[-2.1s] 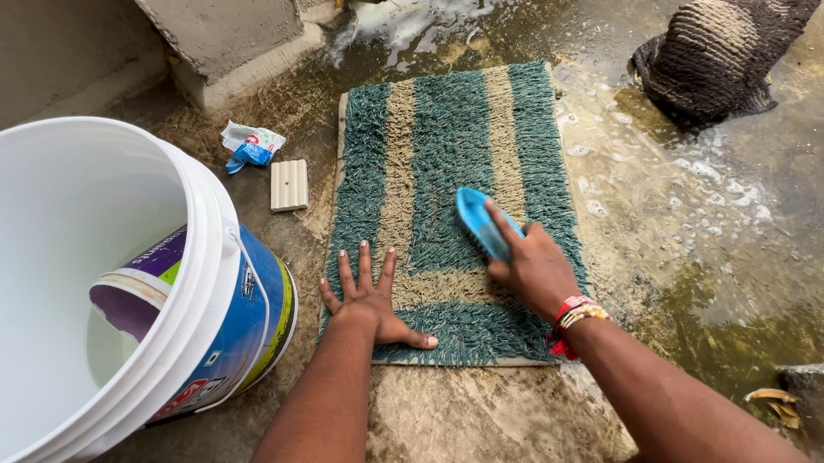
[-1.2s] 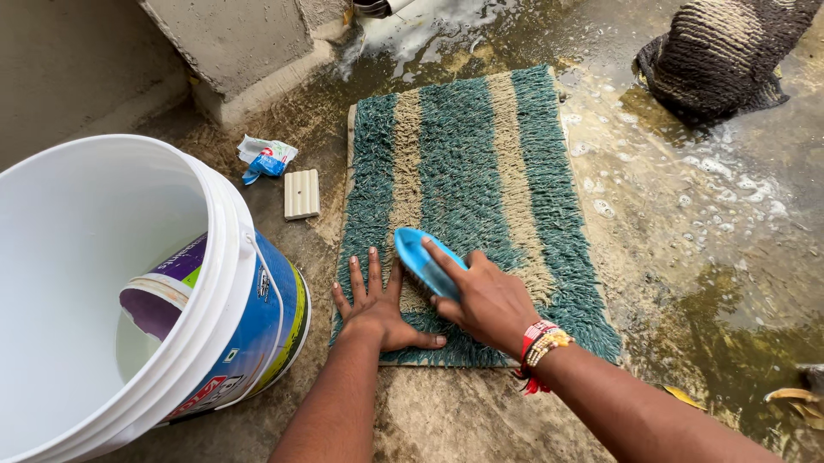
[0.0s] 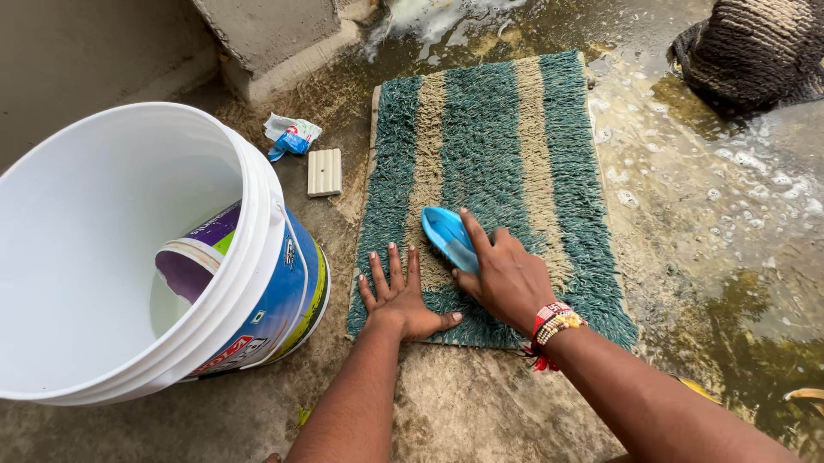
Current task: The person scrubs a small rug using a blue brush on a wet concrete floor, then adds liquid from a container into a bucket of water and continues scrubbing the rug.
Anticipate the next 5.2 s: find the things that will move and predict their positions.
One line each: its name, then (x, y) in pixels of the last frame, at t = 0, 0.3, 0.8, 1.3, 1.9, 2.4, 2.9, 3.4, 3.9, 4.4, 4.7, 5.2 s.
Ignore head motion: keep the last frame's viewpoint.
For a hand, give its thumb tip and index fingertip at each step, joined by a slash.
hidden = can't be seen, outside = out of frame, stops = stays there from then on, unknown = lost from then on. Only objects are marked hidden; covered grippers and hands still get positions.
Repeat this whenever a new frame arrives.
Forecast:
small purple and green paint tub: (203, 257) (203, 257) (203, 257) (142, 255) (167, 258) (157, 252) (103, 196) outside (369, 2) (418, 42) (430, 82) (536, 59)
left hand: (460, 321)/(410, 249) (450, 260)/(429, 249) (314, 103)/(312, 103) (178, 289)/(207, 195) (168, 306)/(215, 230) (157, 258)/(199, 236) (156, 167)/(158, 176) outside outside (397, 5)/outside (404, 41)/(400, 51) (481, 65)/(481, 83)
right hand: (461, 274)/(474, 211) (460, 271)/(487, 212) (378, 209)/(393, 140) (203, 144)/(162, 101) (202, 225)/(207, 221) (210, 202)/(219, 197) (169, 138)/(181, 134) outside/(312, 32) (447, 86)/(436, 96) (490, 94)/(504, 66) (445, 119)/(474, 88) outside

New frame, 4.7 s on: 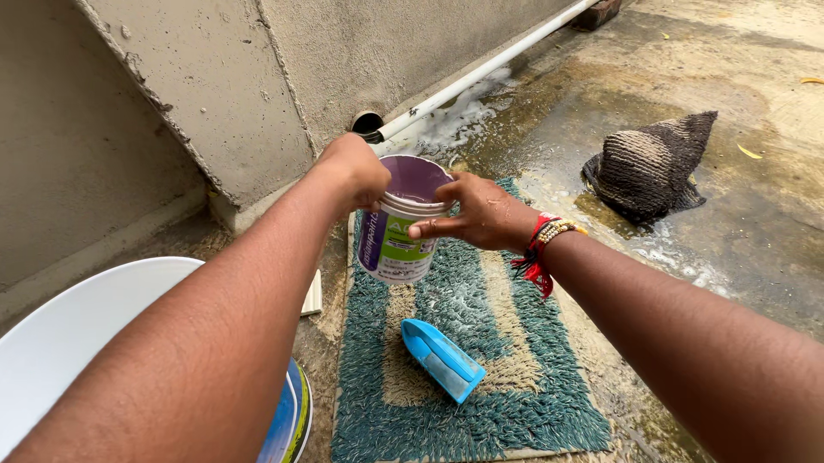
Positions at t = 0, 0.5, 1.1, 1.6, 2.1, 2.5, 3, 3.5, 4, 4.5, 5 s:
blue scrub brush: (442, 360) (442, 360) (442, 360) (442, 360) (463, 305) (461, 293) (459, 276) (456, 274) (448, 265) (441, 273) (417, 270)
small purple and green paint tub: (403, 220) (481, 204) (457, 206) (438, 212) (417, 233) (435, 246) (482, 164) (256, 178) (86, 287) (167, 384) (188, 375)
left hand: (378, 183)/(375, 189) (441, 190)/(443, 203) (396, 96)/(415, 118) (462, 114)/(439, 156) (448, 144)/(424, 172) (449, 132)/(435, 172) (395, 125)/(446, 168) (297, 70)/(278, 98) (168, 176)/(118, 218) (156, 338)/(123, 341) (342, 251)/(345, 246)
right hand: (418, 241)/(438, 212) (487, 111)/(455, 147) (468, 160)/(477, 166) (472, 232)/(467, 242) (440, 279)/(441, 272) (446, 257)/(447, 261) (441, 233)/(455, 228) (434, 297)/(472, 251) (457, 295)/(469, 238) (443, 313)/(461, 249) (425, 303)/(434, 247)

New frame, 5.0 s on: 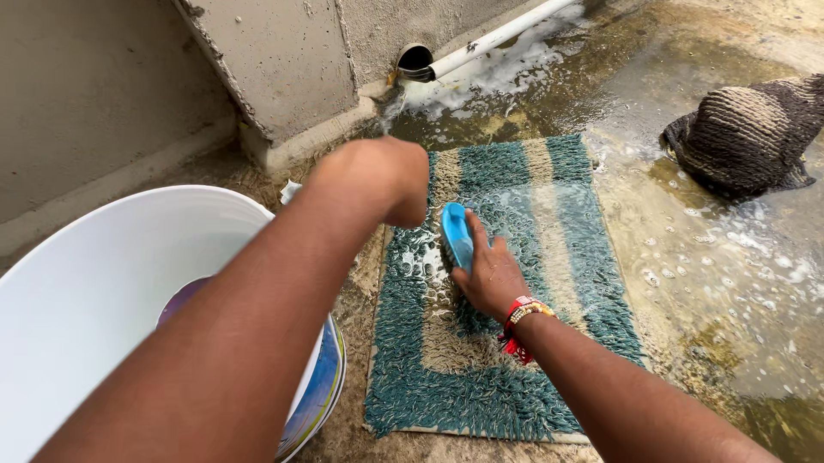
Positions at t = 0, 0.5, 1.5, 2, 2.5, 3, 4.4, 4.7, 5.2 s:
blue scrub brush: (458, 238) (516, 221) (508, 289) (468, 303) (454, 301) (488, 272) (565, 263) (524, 268) (616, 256)
left hand: (385, 208)/(386, 203) (467, 365)/(416, 273) stops
right hand: (460, 274)/(477, 215) (515, 254)/(521, 192) (516, 325)/(508, 262) (480, 342)/(489, 282) (463, 347)/(470, 293) (485, 306)/(511, 266) (555, 292)/(586, 253) (516, 300)/(548, 265) (590, 275)/(639, 271)

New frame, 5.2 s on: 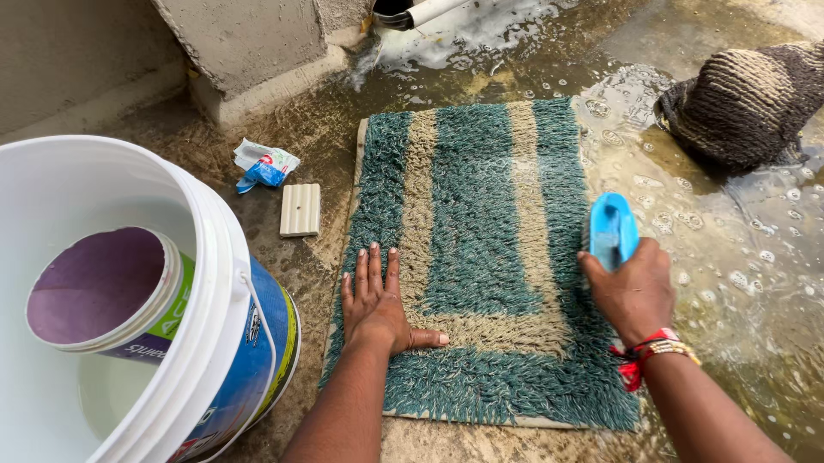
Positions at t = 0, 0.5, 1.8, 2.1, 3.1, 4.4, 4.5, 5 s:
blue scrub brush: (612, 235) (548, 241) (443, 187) (411, 213) (471, 284) (485, 297) (570, 249) (467, 288)
left hand: (446, 348)/(389, 250) (450, 349)/(390, 250) (441, 371)/(374, 260) (439, 371)/(374, 260) (438, 362)/(368, 254) stops
right hand: (581, 255)/(634, 252) (532, 263)/(569, 227) (435, 215)/(470, 178) (427, 239)/(432, 190) (485, 304)/(513, 275) (497, 330)/(521, 299) (559, 279)/(601, 272) (477, 319)/(506, 299)

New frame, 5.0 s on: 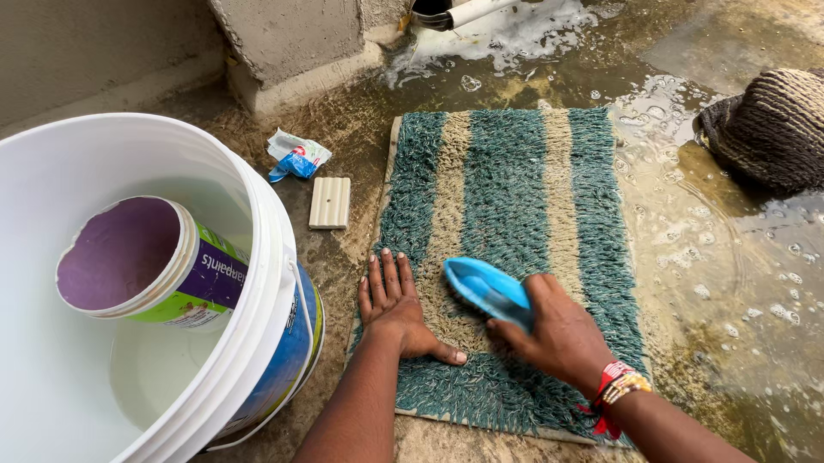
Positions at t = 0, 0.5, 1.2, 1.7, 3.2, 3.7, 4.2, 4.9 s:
blue scrub brush: (491, 292) (476, 296) (513, 330) (470, 308) (639, 239) (584, 268) (522, 293) (557, 213)
right hand: (499, 323)/(530, 306) (484, 324)/(522, 303) (530, 367)/(546, 330) (477, 350)/(508, 319) (615, 253)/(663, 271) (577, 296)/(622, 296) (531, 320)/(565, 302) (535, 245)/(567, 208)

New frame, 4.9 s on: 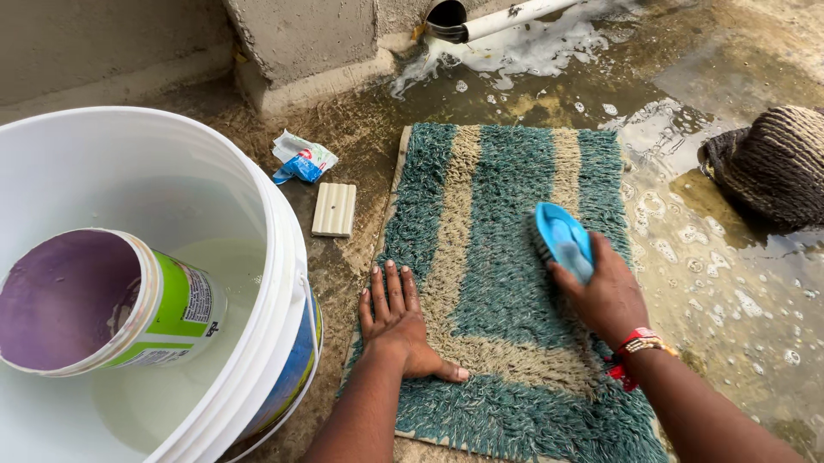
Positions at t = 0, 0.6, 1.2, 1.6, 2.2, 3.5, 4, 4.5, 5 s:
blue scrub brush: (564, 242) (520, 223) (440, 234) (420, 226) (418, 235) (562, 301) (716, 323) (676, 284) (702, 306)
left hand: (463, 382)/(402, 268) (458, 383)/(398, 272) (459, 384)/(400, 273) (458, 386)/(403, 278) (458, 381)/(403, 274) (457, 387)/(397, 270) (453, 325)/(394, 261) (407, 284)/(373, 268) (388, 253)/(381, 262)
right hand: (540, 272)/(573, 237) (513, 247)/(541, 217) (444, 260)/(468, 238) (425, 249)/(440, 214) (423, 262)/(442, 227) (555, 334)/(591, 325) (682, 338)/(753, 349) (608, 313)/(628, 288) (661, 326)/(735, 293)

